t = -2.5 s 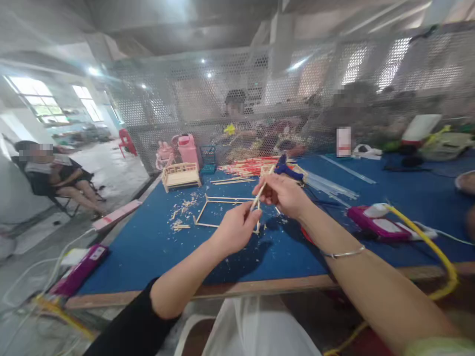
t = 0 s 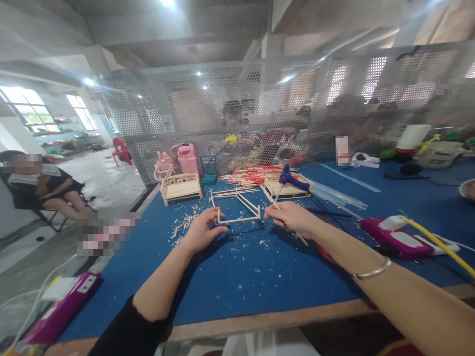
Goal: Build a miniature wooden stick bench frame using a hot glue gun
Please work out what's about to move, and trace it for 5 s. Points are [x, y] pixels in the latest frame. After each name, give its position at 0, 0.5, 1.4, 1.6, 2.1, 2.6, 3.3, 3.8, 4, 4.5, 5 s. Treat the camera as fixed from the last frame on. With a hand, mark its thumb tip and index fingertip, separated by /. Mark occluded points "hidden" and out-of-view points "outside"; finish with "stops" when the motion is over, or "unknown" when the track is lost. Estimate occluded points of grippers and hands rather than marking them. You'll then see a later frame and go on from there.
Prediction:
thin wooden stick: [286, 217] [280, 232] [267, 267] [241, 253] [242, 232] [250, 230] [249, 228] [247, 228] stops
left hand: [227, 230]/[225, 220] [230, 247]/[229, 222] [258, 268]/[253, 271] [219, 262]/[216, 268] [213, 215]/[215, 215] [224, 240]/[223, 233] [225, 235]/[222, 238] [226, 234]/[223, 238] [226, 234]/[222, 239] [226, 234]/[222, 239] [218, 220]/[215, 208]
right hand: [261, 208]/[267, 219] [298, 208]/[299, 209] [276, 264]/[272, 270] [301, 230]/[292, 227] [265, 234]/[263, 238] [272, 227]/[275, 234] [271, 224]/[269, 228] [268, 225]/[266, 229] [265, 225]/[264, 227] [261, 226]/[260, 229] [265, 223]/[263, 228]

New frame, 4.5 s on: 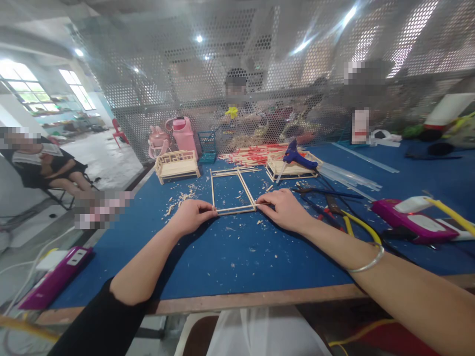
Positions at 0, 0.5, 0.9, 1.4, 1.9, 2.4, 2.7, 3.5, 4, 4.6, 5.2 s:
thin wooden stick: [240, 208] [241, 204] [259, 207] [247, 187] [248, 187] [263, 207] [237, 180] [245, 189] [247, 191] [248, 193] [251, 195]
blue-handled cutting pliers: [321, 194] [321, 194] [321, 194] [313, 193] [272, 168] [264, 176] [281, 198] [268, 210] stops
left hand: [218, 212]/[215, 218] [209, 197]/[207, 185] [261, 211]/[258, 225] [243, 197]/[242, 209] [246, 198]/[244, 211] [256, 213]/[254, 232] [238, 188]/[238, 205] [242, 194]/[244, 211] [246, 197]/[249, 212] [246, 198]/[249, 214] [257, 199]/[256, 214]
right hand: [257, 205]/[256, 209] [261, 202]/[259, 207] [264, 210]/[260, 215] [304, 203]/[315, 206] [300, 176]/[295, 192] [260, 215]/[243, 183] [298, 227]/[269, 194] [286, 235]/[260, 203] [279, 235]/[255, 203] [278, 229]/[258, 219] [287, 226]/[272, 204]

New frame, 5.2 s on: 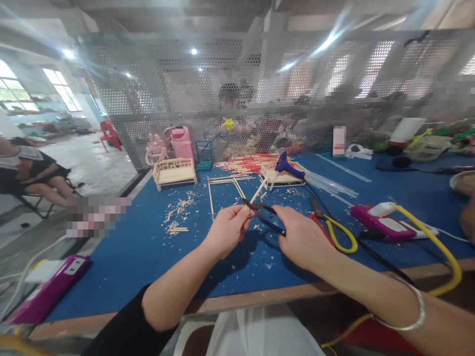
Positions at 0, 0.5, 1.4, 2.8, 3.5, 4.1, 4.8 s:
thin wooden stick: [252, 202] [254, 210] [251, 201] [234, 215] [231, 217] [232, 215] [236, 212]
blue-handled cutting pliers: [266, 216] [294, 207] hidden [307, 202] stops
left hand: [257, 205]/[256, 219] [249, 217]/[258, 213] [232, 199]/[234, 189] [220, 219]/[218, 220] [220, 219]/[218, 222] [221, 220]/[218, 222] [221, 215]/[218, 221]
right hand: [283, 230]/[269, 210] [303, 218]/[299, 203] [261, 202]/[259, 204] [250, 212]/[251, 217] [244, 216]/[245, 218] [247, 212]/[247, 217] [256, 213]/[253, 209]

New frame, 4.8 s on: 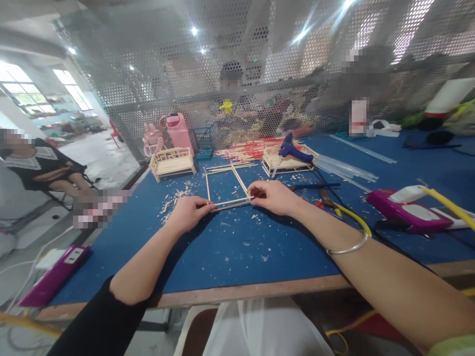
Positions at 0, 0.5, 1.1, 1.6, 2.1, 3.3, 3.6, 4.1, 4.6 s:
thin wooden stick: [231, 202] [229, 202] [242, 201] [271, 213] [256, 204] [259, 209] [256, 206] [257, 206] [245, 193]
blue-handled cutting pliers: [312, 188] [312, 188] [312, 188] [312, 188] [302, 192] [270, 200] [295, 201] [301, 194] [269, 208]
left hand: [215, 205]/[213, 211] [215, 208]/[213, 211] [233, 201]/[234, 193] [268, 217]/[268, 228] [255, 205]/[257, 216] [267, 213]/[263, 227] [262, 209]/[260, 222] [259, 203]/[260, 215] [251, 192]/[252, 205]
right hand: [253, 203]/[250, 198] [251, 200]/[245, 194] [253, 201]/[248, 194] [275, 216]/[269, 215] [312, 199]/[323, 207] [263, 236]/[253, 189] [277, 229]/[261, 196] [280, 214]/[282, 204] [277, 234]/[259, 197]

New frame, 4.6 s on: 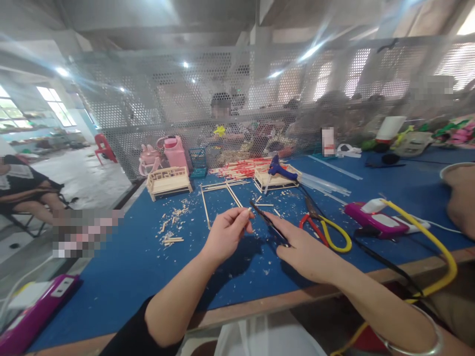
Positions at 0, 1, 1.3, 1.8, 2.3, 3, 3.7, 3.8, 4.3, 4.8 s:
thin wooden stick: [249, 210] [252, 214] [251, 215] [252, 215] [251, 213] [248, 210] [241, 207] [233, 215] [229, 222] [231, 221]
blue-handled cutting pliers: [269, 222] [272, 225] [272, 226] [273, 226] [272, 220] [277, 203] [286, 199] stops
left hand: [255, 208]/[254, 220] [256, 215]/[254, 237] [258, 219]/[255, 241] [256, 218]/[257, 239] [259, 213]/[261, 225] [253, 211]/[256, 216] [236, 212]/[242, 192] [222, 207]/[224, 183] [218, 230]/[215, 203] [217, 223]/[213, 203]
right hand: [278, 247]/[259, 212] [274, 241]/[265, 221] [276, 242]/[265, 221] [281, 240]/[270, 233] [284, 232]/[274, 224] [290, 218]/[282, 206] [243, 213]/[242, 217] [243, 214]/[243, 218] [242, 218]/[243, 222] [246, 222]/[242, 212]

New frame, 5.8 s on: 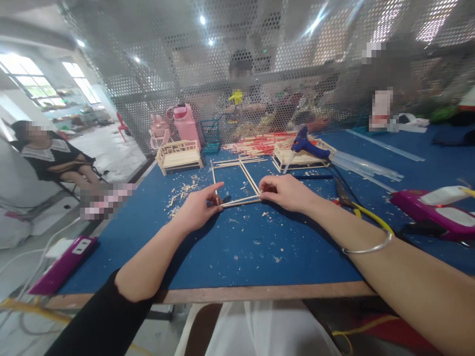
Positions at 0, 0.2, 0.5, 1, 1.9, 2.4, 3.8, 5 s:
thin wooden stick: [240, 200] [240, 198] [239, 199] [239, 199] [267, 227] [275, 200] [281, 176] hidden
blue-handled cutting pliers: [313, 179] [313, 179] [313, 179] [313, 179] [313, 179] [322, 161] [314, 89] [301, 115]
left hand: [221, 207]/[224, 184] [221, 204]/[223, 184] [220, 204]/[223, 194] [219, 204]/[220, 205] [262, 199]/[260, 202] [268, 203]/[270, 211] [274, 178]/[279, 180] [275, 185]/[267, 198]
right hand: [259, 196]/[262, 196] [259, 195]/[258, 194] [258, 195]/[256, 195] [259, 196]/[248, 183] [301, 180]/[305, 178] [310, 172]/[321, 174] [293, 136]/[287, 163] [289, 185]/[263, 147]

